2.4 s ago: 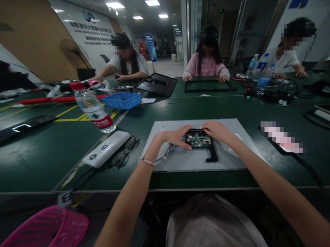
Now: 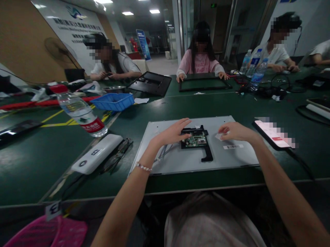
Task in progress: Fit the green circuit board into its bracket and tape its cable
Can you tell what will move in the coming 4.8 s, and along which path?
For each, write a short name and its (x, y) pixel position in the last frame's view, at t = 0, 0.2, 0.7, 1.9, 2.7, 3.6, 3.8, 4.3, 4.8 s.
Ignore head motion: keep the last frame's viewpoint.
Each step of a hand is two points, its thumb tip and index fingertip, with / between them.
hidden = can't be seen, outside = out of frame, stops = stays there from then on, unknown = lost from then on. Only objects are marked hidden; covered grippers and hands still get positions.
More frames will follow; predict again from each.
long white tape strip: (159, 135) (159, 135) (159, 135) (159, 135) (163, 137) (171, 148) stops
short white tape strip: (220, 137) (220, 137) (211, 142) (213, 140) hidden (213, 144) stops
left hand: (190, 136)/(192, 121) (191, 136)/(193, 119) (203, 142)/(210, 132) (207, 148)/(212, 146) (157, 133)/(160, 130) (165, 146)/(168, 142) (170, 150)/(172, 145) (171, 150)/(169, 143) (173, 150)/(168, 142)
right hand: (221, 137)/(219, 135) (221, 137)/(219, 137) (213, 141)/(207, 136) (213, 141)/(205, 129) (210, 141)/(203, 134) (174, 173)/(171, 158) (175, 172)/(171, 157) (176, 170)/(174, 161) (174, 179)/(174, 160)

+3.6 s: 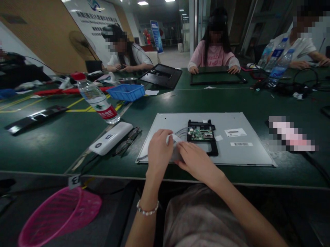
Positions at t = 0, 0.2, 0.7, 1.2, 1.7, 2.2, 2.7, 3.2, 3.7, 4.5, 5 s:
long white tape strip: (176, 139) (177, 138) (176, 137) (175, 137) (176, 137) (172, 137) (169, 127) hidden hidden hidden hidden
short white tape strip: (219, 138) (219, 138) (219, 138) (219, 138) (218, 137) (217, 136) (225, 129) hidden hidden hidden (227, 128)
small white tape piece: (205, 121) (205, 121) (205, 121) (205, 121) (205, 121) (205, 121) (205, 121) (205, 120) (214, 120) (207, 116) (193, 119)
left hand: (170, 135)/(173, 132) (175, 140)/(176, 136) (176, 140)/(174, 133) (178, 141)/(173, 133) (168, 130)/(165, 121) (165, 129)/(170, 129) (161, 122)/(166, 122) (191, 119)/(193, 117) (195, 130)/(196, 114) (189, 141)/(192, 117) (190, 141)/(192, 117)
right hand: (177, 162)/(175, 147) (178, 161)/(175, 146) (179, 160)/(178, 151) (176, 167)/(177, 149) (214, 138)/(210, 134) (218, 139)/(216, 137) (225, 126)/(225, 123) (207, 122)/(203, 121) (218, 120)/(214, 120) (208, 116)/(206, 116) (197, 121)/(195, 122)

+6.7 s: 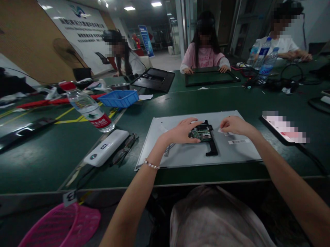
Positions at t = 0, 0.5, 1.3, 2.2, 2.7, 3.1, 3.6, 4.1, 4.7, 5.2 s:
long white tape strip: (165, 126) (165, 126) (165, 126) (167, 130) (168, 131) (177, 134) (175, 139) (177, 139) (179, 143) (175, 139)
short white tape strip: (221, 130) (214, 134) stops
left hand: (199, 142)/(204, 123) (204, 141)/(213, 128) (207, 142)/(215, 135) (178, 125)/(180, 117) (160, 125)/(162, 123) (170, 128)/(171, 126) (172, 137)/(175, 134) (177, 140)/(176, 136) (175, 136)/(172, 125) (167, 131)/(173, 130)
right hand: (222, 130)/(221, 130) (214, 132)/(208, 127) (215, 134)/(210, 125) (215, 127)/(211, 124) (213, 126)/(209, 125) (205, 130)/(199, 127) (176, 162)/(174, 149) (175, 175)/(176, 154) (192, 164)/(185, 149) (216, 133)/(213, 130)

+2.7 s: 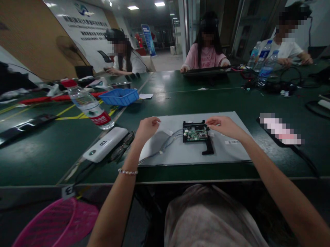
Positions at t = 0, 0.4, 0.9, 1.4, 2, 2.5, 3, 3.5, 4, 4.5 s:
long white tape strip: (165, 130) (173, 133) (172, 138) (174, 138) (175, 141) (172, 137) (174, 127) hidden hidden hidden
short white tape strip: (211, 134) (211, 134) (211, 134) (211, 134) (211, 134) (210, 133) (217, 132) (220, 131) stops
left hand: (158, 124)/(161, 122) (167, 127)/(169, 126) (169, 136)/(173, 133) (174, 139)/(174, 136) (172, 135)/(170, 124) (164, 130)/(171, 129) (172, 122)/(175, 119) (191, 121)/(191, 122) (190, 115)/(192, 116) (184, 118)/(184, 116)
right hand: (210, 127)/(206, 125) (202, 130)/(195, 127) (172, 160)/(171, 148) (170, 173)/(172, 152) (187, 162)/(181, 148) (213, 133)/(210, 130) (218, 130)/(218, 132) (221, 127)/(220, 128) stops

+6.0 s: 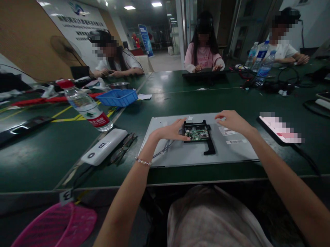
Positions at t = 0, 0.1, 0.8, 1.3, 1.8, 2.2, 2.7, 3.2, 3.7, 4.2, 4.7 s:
short white tape strip: (223, 130) (223, 130) (223, 130) (223, 130) (223, 130) (222, 130) (221, 130) (219, 130) (214, 130) (212, 133) (212, 134)
left hand: (189, 140)/(188, 119) (189, 142)/(188, 120) (189, 143)/(189, 121) (189, 143)/(190, 121) (189, 143)/(189, 119) (189, 142)/(187, 119) (191, 138)/(190, 115) (195, 132)/(196, 115) (203, 135)/(209, 125) (207, 142)/(213, 135) (207, 142)/(212, 136)
right hand: (217, 121)/(213, 120) (212, 120)/(209, 118) (193, 118)/(191, 119) (191, 123)/(189, 124) (191, 124)/(188, 124) (193, 122)/(189, 121) (222, 130)/(218, 126) (221, 127)/(218, 126) (217, 129)/(215, 129) (214, 131)/(214, 131) (213, 133)/(212, 132)

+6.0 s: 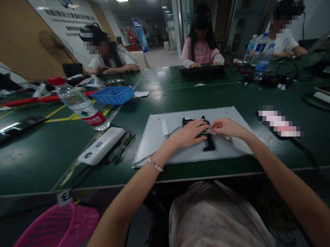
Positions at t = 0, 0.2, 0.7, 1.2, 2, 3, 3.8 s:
long white tape strip: (164, 127) (164, 127) (164, 127) (164, 127) hidden (172, 129) (170, 137)
left hand: (206, 138)/(211, 128) (207, 138)/(212, 127) (207, 138)/(212, 127) (205, 138)/(212, 128) (189, 121)/(193, 113) (165, 120)/(165, 120) (167, 138)/(170, 131)
right hand: (212, 131)/(212, 132) (213, 130)/(213, 131) (213, 130)/(212, 132) (214, 129)/(212, 130) (213, 126)/(209, 127) (203, 130)/(196, 129) (174, 159)/(171, 151)

